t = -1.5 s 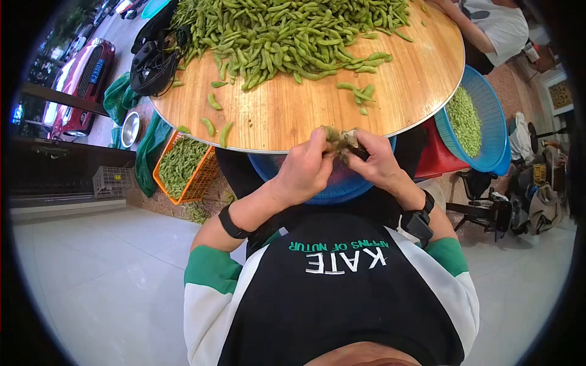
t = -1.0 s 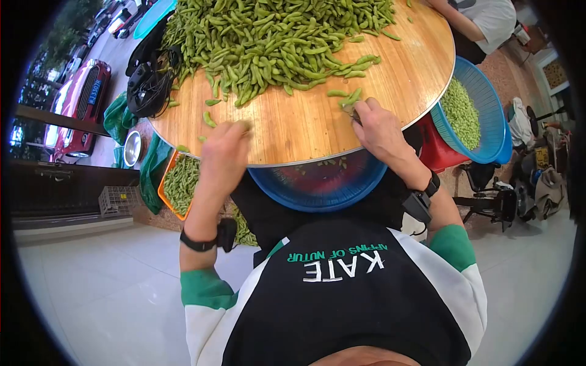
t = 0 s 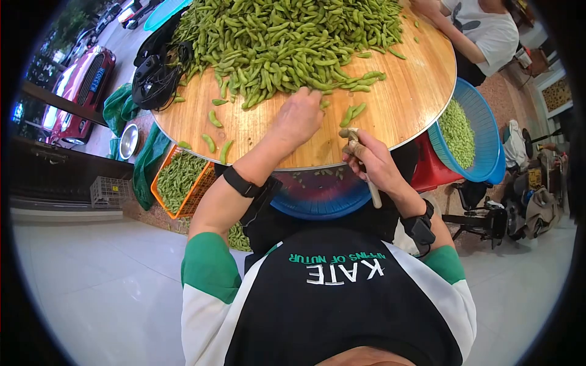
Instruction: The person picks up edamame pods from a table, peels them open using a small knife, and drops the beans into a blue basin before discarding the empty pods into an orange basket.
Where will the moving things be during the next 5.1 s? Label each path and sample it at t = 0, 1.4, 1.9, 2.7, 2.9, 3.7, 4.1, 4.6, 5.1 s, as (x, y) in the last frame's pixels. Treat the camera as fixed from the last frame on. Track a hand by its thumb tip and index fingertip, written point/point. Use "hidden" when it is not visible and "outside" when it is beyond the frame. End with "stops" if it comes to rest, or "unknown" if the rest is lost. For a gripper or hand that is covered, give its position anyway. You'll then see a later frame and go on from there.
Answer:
small knife with cream handle: (368, 180) (364, 182) (358, 184) (352, 140) (347, 144) (334, 168) (383, 139) (385, 125) (345, 82)
green edamame pod: (324, 103) (339, 122) (331, 128) (331, 139) (332, 147) hidden hidden hidden hidden
left hand: (322, 107)/(316, 101) (328, 129)/(331, 133) (326, 136)/(328, 130) (328, 146)/(323, 155) (328, 153)/(324, 155) (199, 169)/(192, 160) (385, 198)/(382, 188) (401, 196)/(398, 182) (392, 195)/(393, 180)
right hand: (353, 144)/(341, 136) (352, 133)/(339, 128) (348, 133)/(338, 133) (339, 141)/(339, 121) (337, 145)/(339, 130) (329, 174)/(333, 164) (339, 116)/(340, 108) (345, 95)/(349, 92) (337, 85)/(347, 81)

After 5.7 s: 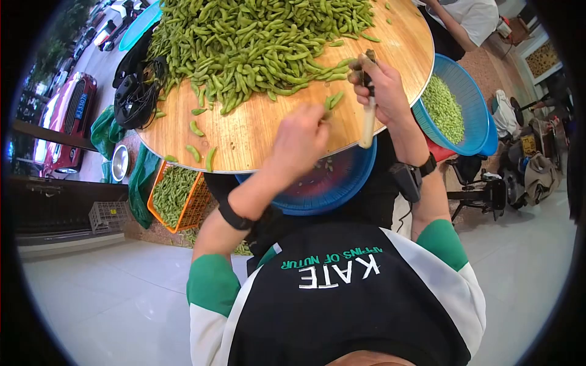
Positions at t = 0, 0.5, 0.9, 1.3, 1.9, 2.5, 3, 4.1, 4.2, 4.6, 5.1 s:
small knife with cream handle: (368, 112) (366, 161) (352, 170) (349, 171) (353, 182) (346, 182) (364, 187) (369, 169) (372, 168) (368, 167) (353, 185)
green edamame pod: (328, 104) (328, 106) (316, 115) (314, 123) (311, 138) (311, 127) (322, 148) hidden hidden hidden hidden
green edamame pod: hidden (337, 101) (337, 101) (337, 101) (337, 101) (337, 101) (337, 101) (337, 101) (334, 101) (323, 103) (319, 110)
left hand: (326, 122)/(323, 118) (327, 117)/(323, 119) (310, 124)/(309, 123) (301, 128)/(301, 126) (300, 149)/(289, 147) (305, 126)/(314, 126) (315, 148)/(326, 149) (309, 120)/(311, 112) (331, 108)/(331, 103) (324, 106)/(319, 98) (312, 122)/(313, 120)
right hand: (361, 59)/(351, 66) (347, 119)/(334, 115) (332, 132)/(312, 118) (326, 135)/(309, 126) (328, 143)/(302, 134) (322, 147)/(312, 143) (333, 163)/(324, 160) (357, 125)/(345, 119) (362, 122)/(351, 116) (357, 119)/(346, 115) (335, 129)/(321, 127)

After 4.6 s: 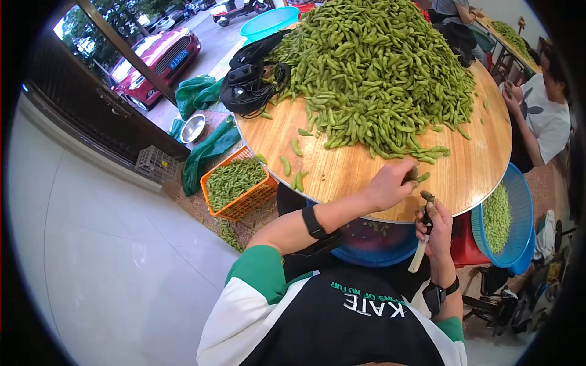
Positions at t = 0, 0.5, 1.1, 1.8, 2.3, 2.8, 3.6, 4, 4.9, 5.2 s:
small knife with cream handle: (422, 245) (407, 254) (405, 245) (404, 247) (410, 232) (414, 213) (399, 231) (401, 253) (401, 245) (400, 227)
green edamame pod: (413, 179) (408, 184) (402, 191) (402, 191) (398, 199) (399, 210) (385, 206) (390, 208) (389, 209) (383, 217)
left hand: (413, 183)/(412, 174) (400, 192)/(401, 191) (391, 194)/(391, 192) (393, 197)/(393, 193) (391, 208)/(394, 203) (392, 223)/(392, 214) (378, 208)/(383, 206) (383, 209)/(384, 210) (384, 206)/(384, 209) (380, 218)/(377, 219)
right hand: (431, 204)/(424, 196) (415, 205)/(405, 199) (408, 204)/(398, 195) (409, 205)/(401, 201) (403, 205)/(406, 190) (404, 209)/(405, 199) (386, 228)/(385, 223) (397, 222)/(387, 209) (393, 219)/(390, 206) (386, 225)/(389, 215)

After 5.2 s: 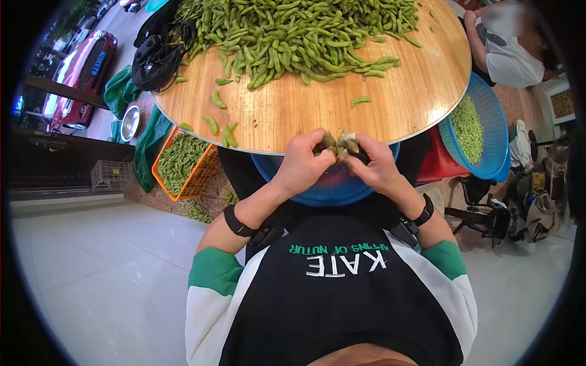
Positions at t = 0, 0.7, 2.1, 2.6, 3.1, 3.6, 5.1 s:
small knife with cream handle: (361, 157) (354, 167) (372, 172) (382, 181) (381, 190) (377, 194) (370, 171)
green edamame pod: hidden hidden (350, 104) (359, 117) (354, 126) (350, 133) (352, 156)
left hand: (333, 152)/(329, 154) (239, 100)/(237, 95) (345, 115)/(340, 112) (344, 120)/(344, 119) (347, 136)/(342, 129) (354, 137)/(343, 128) (344, 161)/(362, 143)
right hand: (343, 159)/(343, 146) (340, 176)/(341, 163) (363, 126)/(345, 111) (371, 134)/(352, 124) (372, 141)/(355, 133) (365, 149)/(352, 141) (367, 174)/(357, 159)

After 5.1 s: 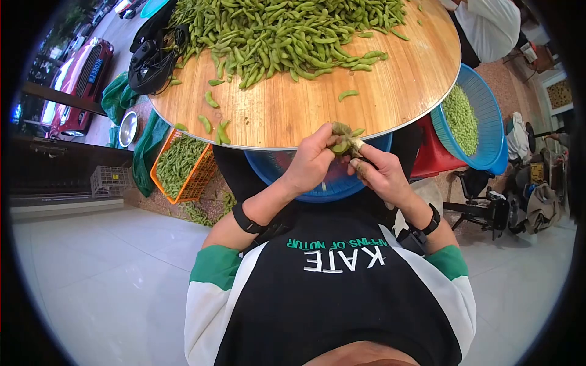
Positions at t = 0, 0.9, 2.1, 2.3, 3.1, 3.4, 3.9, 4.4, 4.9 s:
small knife with cream handle: (359, 161) (374, 184) (367, 194) (365, 187) (350, 160) (340, 165) (360, 171) stops
green edamame pod: (341, 146) (350, 132) (339, 135) (341, 132) (327, 164) (231, 109) hidden hidden hidden
short green edamame pod: (216, 82) (216, 82) (216, 82) (216, 82) (216, 82) (216, 82) (216, 82) (215, 94) (243, 92)
left hand: (332, 152)/(349, 133) (338, 137)/(342, 146) (333, 147)/(327, 140) (334, 143)/(330, 146) (313, 176)/(308, 172) (226, 109)/(220, 107) (208, 90)/(206, 81) (208, 100)/(207, 94) (242, 99)/(240, 92)
right hand: (356, 164)/(346, 149) (361, 148)/(345, 135) (356, 148)/(341, 140) (352, 149)/(338, 137) (344, 159)/(342, 147) (334, 165)/(332, 155) (340, 147)/(333, 140) (342, 136)/(327, 129) (343, 135)/(329, 121)

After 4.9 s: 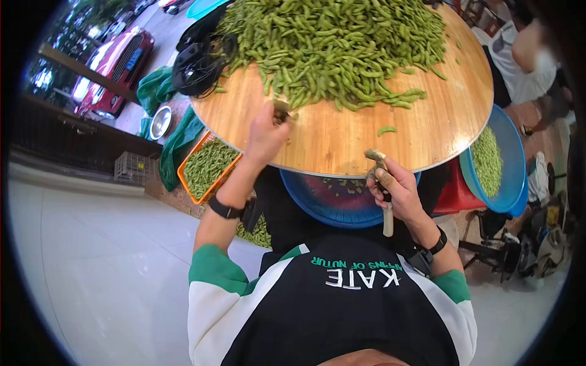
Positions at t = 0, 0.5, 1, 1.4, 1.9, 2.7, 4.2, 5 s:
small knife with cream handle: (387, 207) (384, 209) (388, 210) (382, 186) (392, 184) (386, 194) (390, 213) (388, 223)
short green edamame pod: (289, 113) (366, 159) (367, 167) (367, 171) (351, 198) hidden hidden hidden
green edamame pod: hidden hidden hidden hidden hidden hidden (380, 155) (371, 165)
left hand: (287, 121)/(286, 113) (361, 164)/(362, 160) (359, 165)/(362, 162) (364, 163)/(361, 168) (344, 197)/(342, 194) (263, 91)/(256, 89) (367, 155)/(374, 157) (366, 173)/(365, 165)
right hand: (379, 171)/(368, 155) (377, 175)/(362, 169) (377, 179)/(362, 160) (374, 189)/(368, 168) (376, 185)/(377, 174) (372, 186)/(365, 169) (390, 172)/(377, 154) (384, 177)/(371, 171)

